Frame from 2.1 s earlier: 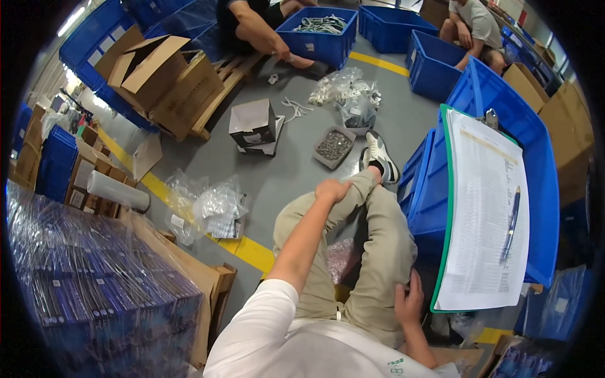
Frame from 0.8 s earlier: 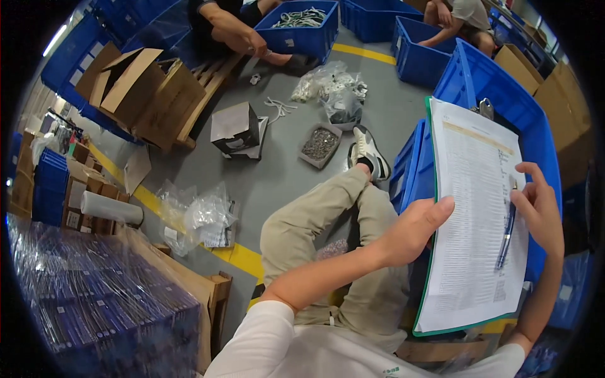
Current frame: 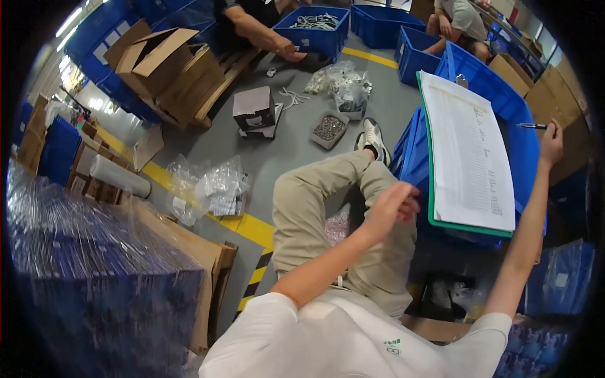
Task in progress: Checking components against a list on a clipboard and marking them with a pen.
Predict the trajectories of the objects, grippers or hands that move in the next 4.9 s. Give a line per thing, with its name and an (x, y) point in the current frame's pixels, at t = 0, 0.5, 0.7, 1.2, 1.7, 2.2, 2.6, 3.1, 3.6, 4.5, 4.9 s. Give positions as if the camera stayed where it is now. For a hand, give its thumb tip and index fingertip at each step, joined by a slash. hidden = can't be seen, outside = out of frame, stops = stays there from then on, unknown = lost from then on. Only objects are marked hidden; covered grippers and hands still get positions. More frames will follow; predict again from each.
blue pen: (535, 126) (520, 125) (527, 103) (518, 120) (533, 137) (517, 126) (512, 127) (511, 131) (536, 204) (489, 219) (526, 220)
large blue plastic crate: (487, 137) (480, 122) (484, 127) (481, 125) (482, 131) (482, 124) (481, 121) (490, 129) (524, 196) (479, 142) (493, 142)
left hand: (400, 182)/(414, 192) (348, 193)/(351, 196) (340, 188)/(338, 189) (368, 212)/(364, 217) (371, 208)/(372, 209) (369, 210)/(368, 210) (368, 208)/(365, 211) (368, 208)/(364, 210) (385, 181)/(384, 172) (390, 171)/(393, 164) (428, 182)/(431, 168)
right hand: (552, 123)/(553, 118) (540, 119)/(541, 113) (538, 108)/(542, 99) (512, 103)/(515, 104) (528, 120)/(528, 119) (509, 106)/(509, 105) (505, 104)/(503, 102) (499, 112)/(498, 113) (525, 180)/(523, 184) (496, 197)/(497, 202) (529, 189)/(525, 197)

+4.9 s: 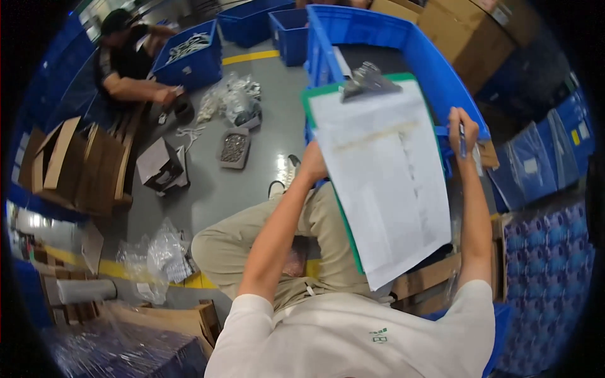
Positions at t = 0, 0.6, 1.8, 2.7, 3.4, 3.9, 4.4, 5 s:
green clipboard with printed list: (383, 180) (383, 180) (343, 218) (319, 204) (257, 238) (226, 242) (226, 247) (217, 237)
blue pen: (463, 142) (473, 167) hidden (380, 269) (453, 178) (448, 154) (414, 128) (342, 106)
large blue plastic crate: (392, 85) (370, 97) (391, 98) (391, 98) (391, 98) (380, 100) (370, 97) (348, 87)
left hand: (342, 158)/(339, 141) (351, 176)/(328, 144) (306, 258)/(304, 247) (293, 254)/(291, 235) (220, 276)/(211, 255) (194, 277)/(198, 257) (195, 283)/(194, 263) (182, 274)/(190, 248)
right hand: (453, 111)/(452, 120) (470, 128)/(461, 134) (374, 237)/(372, 231) (345, 227)/(349, 201) (438, 149)/(447, 126) (438, 137)/(454, 135) (405, 113)/(430, 113) (332, 117)/(337, 105)

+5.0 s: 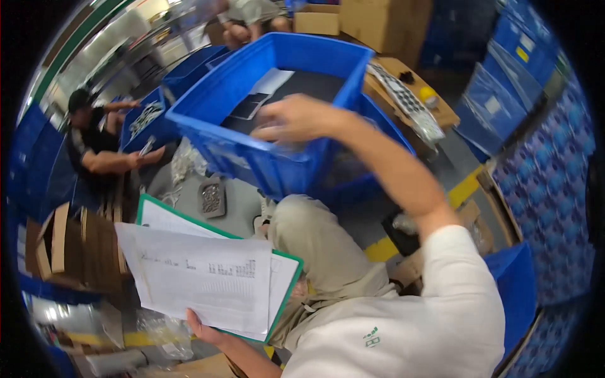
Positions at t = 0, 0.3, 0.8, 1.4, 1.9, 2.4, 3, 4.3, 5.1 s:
green clipboard with printed list: (210, 274) (213, 285) (210, 283) (216, 281) (218, 273) (221, 268) (224, 280) (277, 158) (257, 163)
blue pen: (269, 128) (347, 110) (357, 137) (366, 150) (358, 148) (333, 149) (376, 139) (329, 88) (284, 99)
large blue plastic crate: (279, 109) (277, 112) (295, 112) (327, 112) (326, 115) (322, 121) (333, 112) (327, 82) (327, 82)
left hand: (187, 312)/(189, 289) (193, 319)/(197, 297) (192, 319)/(195, 298) (193, 317)/(196, 296) (192, 307)/(197, 287) (195, 300)/(200, 281) (203, 311)/(206, 294) (237, 164)/(237, 156) (220, 176)/(232, 172)
right hand: (261, 141)/(268, 128) (339, 126)/(339, 106) (334, 139)/(350, 115) (336, 148)/(361, 130) (331, 146)/(350, 124) (338, 145)/(341, 124) (361, 133)/(369, 116) (274, 92)/(286, 107) (244, 110)/(245, 123)

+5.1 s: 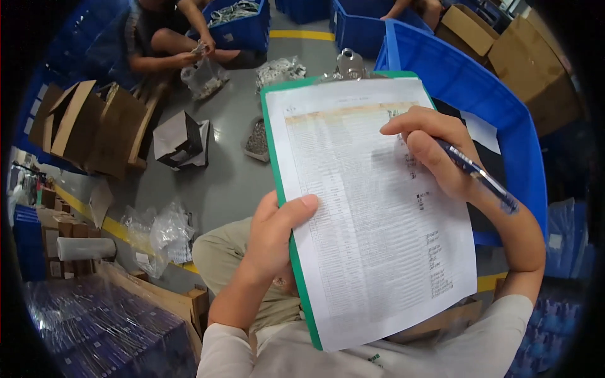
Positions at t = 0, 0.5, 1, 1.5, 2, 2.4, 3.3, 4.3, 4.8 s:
green clipboard with printed list: (371, 208) (372, 204) (392, 188) (389, 190) (383, 192) stops
blue pen: (475, 173) (443, 193) (467, 150) (464, 158) (461, 163) stops
left hand: (308, 196)/(324, 184) (329, 202)/(338, 184) (291, 180)/(299, 175) (295, 219)/(286, 217) stops
right hand: (415, 134)/(388, 134) (398, 158)/(390, 136) (436, 105)/(429, 89) (430, 114)/(428, 100) (426, 118)/(423, 103) stops

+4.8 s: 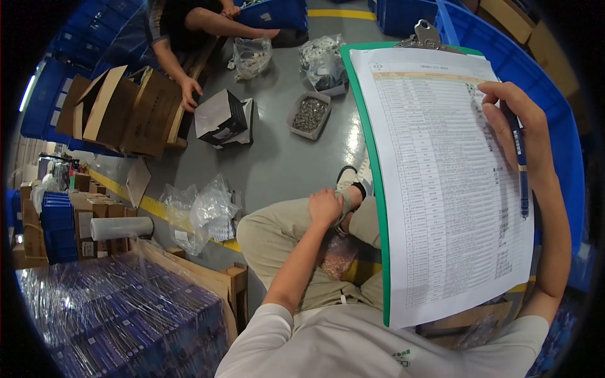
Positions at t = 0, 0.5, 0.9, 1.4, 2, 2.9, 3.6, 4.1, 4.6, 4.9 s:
green clipboard with printed list: (446, 181) (446, 182) (447, 182) (447, 183) (444, 182) (448, 174) (450, 198) (453, 193) (448, 182) (451, 184)
blue pen: (521, 161) (521, 162) (521, 161) (518, 164) (517, 161) (525, 148) (540, 157) (518, 156) stops
left hand: (341, 198)/(331, 196) (341, 199)/(331, 197) (341, 198)/(331, 196) (341, 197)/(331, 195) (339, 196)/(333, 193) outside (338, 227)/(356, 194) (398, 192)/(403, 164) (323, 145)/(346, 122) (320, 147)/(322, 146)
right hand: (486, 110)/(483, 90) (487, 111)/(483, 91) (486, 110)/(483, 91) (487, 111)/(484, 94) (485, 109)/(482, 92) (494, 93)/(490, 79) (507, 86)/(502, 72) (487, 106)/(484, 82) stops

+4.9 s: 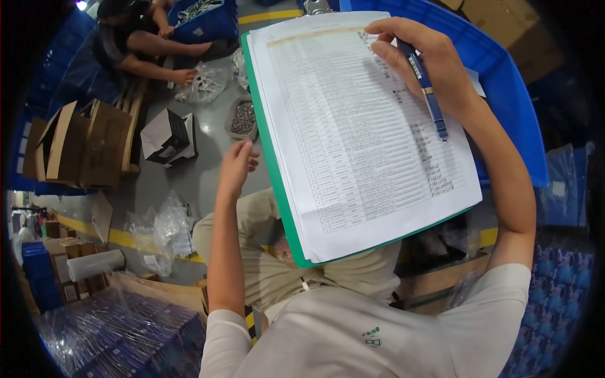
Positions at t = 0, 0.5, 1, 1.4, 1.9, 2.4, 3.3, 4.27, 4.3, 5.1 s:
blue pen: (426, 90) (430, 89) (426, 89) (429, 91) (429, 90) (427, 93) (424, 92) (429, 90) (429, 91) (442, 75)
left hand: (248, 142)/(252, 142) (258, 191)/(249, 200) (257, 189)/(247, 197) (260, 189)/(250, 195) (260, 188)/(249, 194) (261, 189)/(251, 195) (255, 189)/(250, 195) (254, 177)/(249, 179) (253, 171)/(251, 172) (357, 272)/(369, 238)
right hand: (374, 50)/(370, 32) (379, 48)/(372, 30) (376, 51)/(369, 31) (379, 53)/(376, 35) (378, 52)/(372, 33) (376, 54)/(372, 36) (373, 54)/(371, 37) (383, 51)/(377, 38) (384, 51)/(377, 38) (398, 30)/(395, 18)

